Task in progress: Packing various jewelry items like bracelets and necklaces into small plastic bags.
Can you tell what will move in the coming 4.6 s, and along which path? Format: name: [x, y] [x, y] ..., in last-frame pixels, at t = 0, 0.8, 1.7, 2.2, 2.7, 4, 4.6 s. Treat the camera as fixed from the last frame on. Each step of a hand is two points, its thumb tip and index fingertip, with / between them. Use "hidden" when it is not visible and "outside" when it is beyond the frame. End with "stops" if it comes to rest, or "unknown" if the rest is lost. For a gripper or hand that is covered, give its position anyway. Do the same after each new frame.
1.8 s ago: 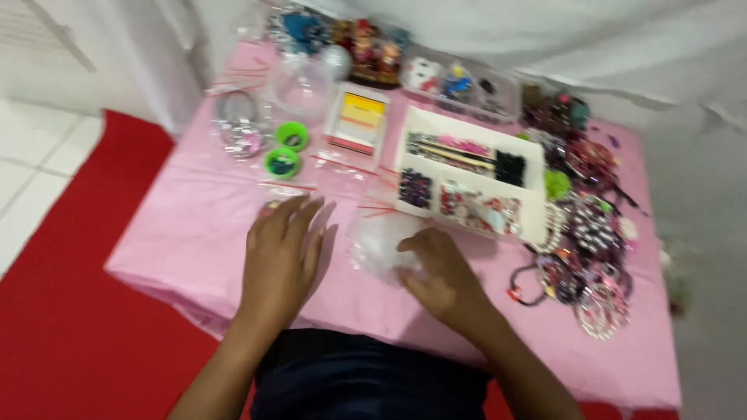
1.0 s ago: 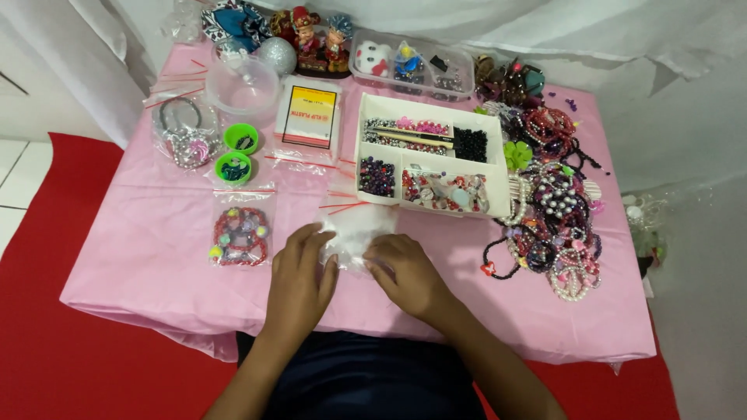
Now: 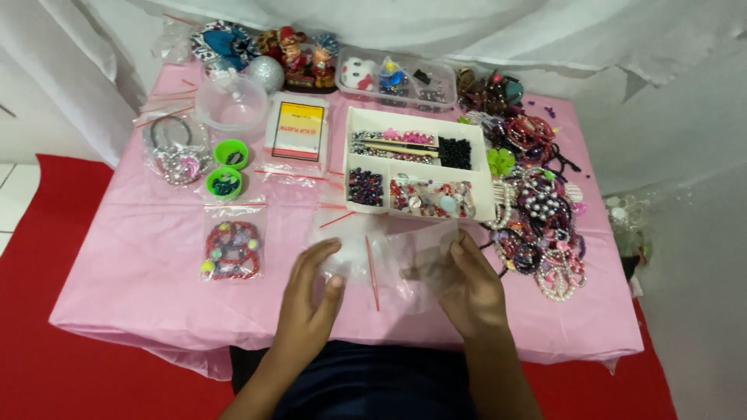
small clear zip bag with red seal: [411, 266] [409, 286] [397, 288] [409, 303] [399, 291] [384, 257] [422, 261]
left hand: [337, 279]/[339, 246] [415, 295]/[402, 293] [383, 280]/[378, 282] [422, 332]/[419, 263] [413, 317]/[405, 255] [364, 256]/[346, 230] [449, 284]/[455, 272]
right hand: [453, 247]/[449, 256] [415, 281]/[406, 276] [418, 282]/[418, 275] [422, 280]/[412, 289] [433, 297]/[406, 293] [466, 276]/[450, 269] [529, 267]/[527, 245]

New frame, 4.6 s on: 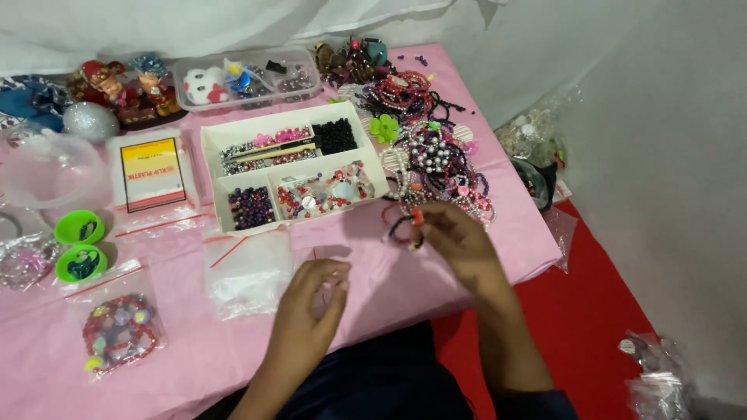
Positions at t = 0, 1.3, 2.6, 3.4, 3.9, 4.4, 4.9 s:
small clear zip bag with red seal: [310, 271] [295, 275] [305, 261] [324, 290] [330, 289] [315, 303] [326, 310]
black beaded necklace with colorful charms: [407, 229] [328, 283] [372, 254] [330, 272] [324, 281] [329, 279] [330, 287]
left hand: [344, 284]/[350, 268] [321, 306]/[330, 284] [306, 269]/[306, 259] [328, 280]/[290, 269] [329, 291]/[296, 276] [314, 293]/[300, 298] [320, 299]/[307, 279]
right hand: [422, 233]/[415, 211] [327, 319]/[318, 278] [365, 252]/[360, 255] [335, 257]/[311, 254] [325, 265]/[298, 268] [316, 277]/[307, 266] [301, 292]/[300, 293]

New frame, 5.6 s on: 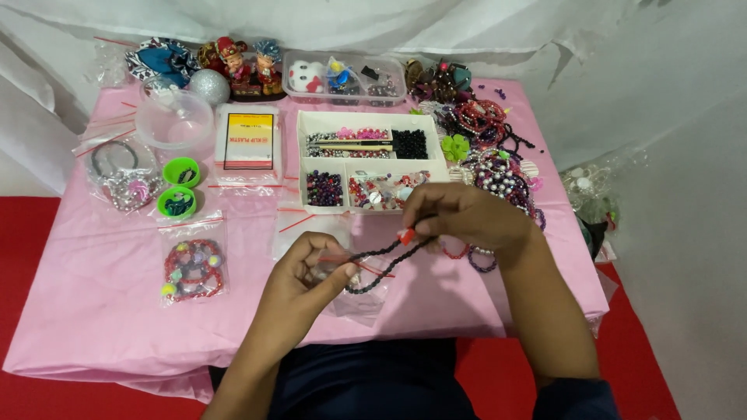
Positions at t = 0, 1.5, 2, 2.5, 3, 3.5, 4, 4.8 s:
small clear zip bag with red seal: [364, 289] [374, 310] [372, 299] [370, 293] [358, 284] [361, 273] [369, 271] [365, 252]
black beaded necklace with colorful charms: [388, 254] [382, 287] [381, 281] [378, 260] [377, 250] [369, 261] [371, 274] [371, 269]
left hand: [353, 268]/[343, 259] [371, 273]/[379, 266] [372, 270]/[376, 268] [365, 259]/[371, 244] [351, 251]/[358, 237] [361, 252]/[364, 237] [360, 251]/[362, 245] [377, 273]/[372, 245]
right hand: [419, 229]/[407, 227] [389, 241]/[383, 259] [381, 249]/[365, 259] [383, 234]/[372, 228] [395, 229]/[385, 221] [381, 240]/[373, 229] [368, 247]/[364, 242] [396, 238]/[382, 238]

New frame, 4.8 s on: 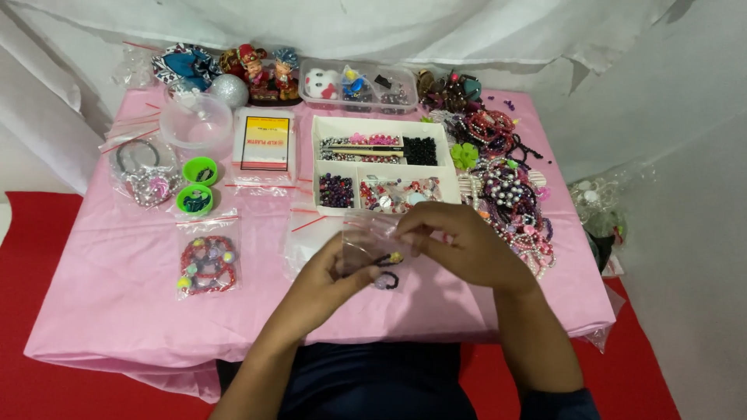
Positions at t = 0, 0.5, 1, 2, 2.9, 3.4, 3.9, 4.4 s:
small clear zip bag with red seal: [376, 251] [385, 242] [383, 243] [373, 256] [372, 250] [362, 248] [370, 261] [373, 275]
black beaded necklace with colorful charms: [381, 267] [382, 261] [376, 265] [369, 267] [366, 259] [355, 252] [365, 272] [371, 288]
left hand: [386, 272]/[381, 245] [374, 276]/[372, 258] [377, 277]/[366, 253] [348, 262]/[352, 265] [345, 271]/[340, 241] [333, 253]/[333, 252] [343, 289]/[337, 254] [351, 249]/[354, 241]
right hand: [406, 238]/[393, 237] [416, 215]/[407, 199] [388, 252]/[387, 241] [389, 243]/[382, 238] [397, 244]/[398, 239] [386, 251]/[390, 245] [397, 243]/[396, 236] [381, 256]/[377, 251]

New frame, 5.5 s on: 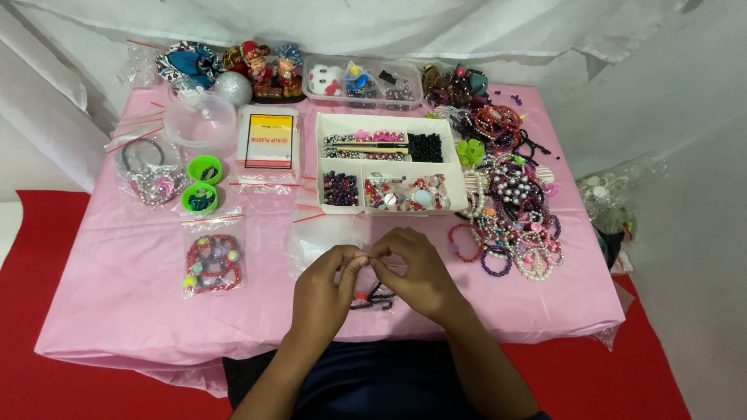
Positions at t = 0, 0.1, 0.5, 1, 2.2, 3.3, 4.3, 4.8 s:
small clear zip bag with red seal: [371, 288] [371, 288] [374, 288] [374, 284] [368, 285] [372, 254] [374, 254] [381, 262]
black beaded necklace with colorful charms: [372, 297] [372, 298] [376, 297] [375, 293] [367, 291] [374, 262] [374, 262] [379, 274]
left hand: [366, 258]/[366, 257] [367, 259]/[366, 258] [370, 257]/[368, 256] [362, 257]/[362, 257] [350, 262]/[350, 261] [358, 268]/[366, 249] [364, 263]/[365, 252] [373, 282]/[375, 259]
right hand: [369, 263]/[371, 262] [369, 264]/[373, 263] [370, 265]/[380, 265] [390, 274]/[395, 277] [397, 272]/[404, 276] [384, 275]/[379, 264] [382, 269]/[381, 267] [390, 267]/[388, 249]

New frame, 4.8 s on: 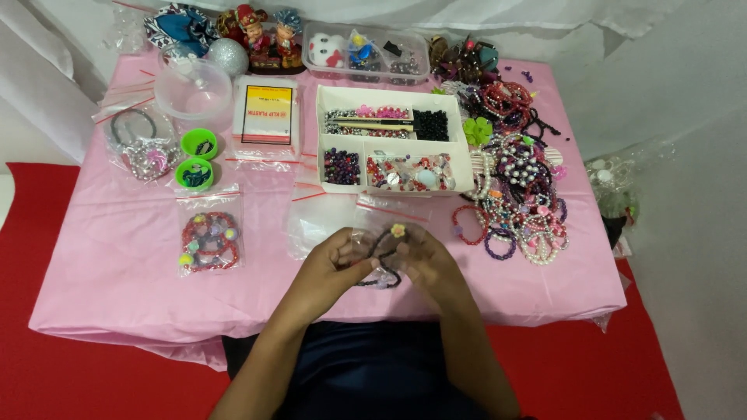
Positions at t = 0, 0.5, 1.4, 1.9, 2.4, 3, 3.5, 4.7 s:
small clear zip bag with red seal: [385, 243] [393, 233] [387, 230] [309, 219] [206, 235] [199, 220] [188, 218] [209, 225]
black beaded necklace with colorful charms: [383, 255] [389, 241] [380, 237] [306, 231] [208, 241] [203, 218] [194, 216] [210, 231]
left hand: [378, 264]/[380, 240] [363, 250]/[359, 238] [354, 243]/[347, 238] [287, 251]/[289, 245] [196, 279]/[185, 273] [225, 240]/[217, 211] [218, 245]/[215, 217] [332, 259]/[328, 228]
right hand: [395, 248]/[393, 230] [408, 234]/[410, 229] [423, 226]/[406, 226] [345, 184]/[342, 186] [227, 189]/[221, 188] [219, 187]/[216, 188] [253, 154]/[252, 149] [406, 223]/[398, 234]

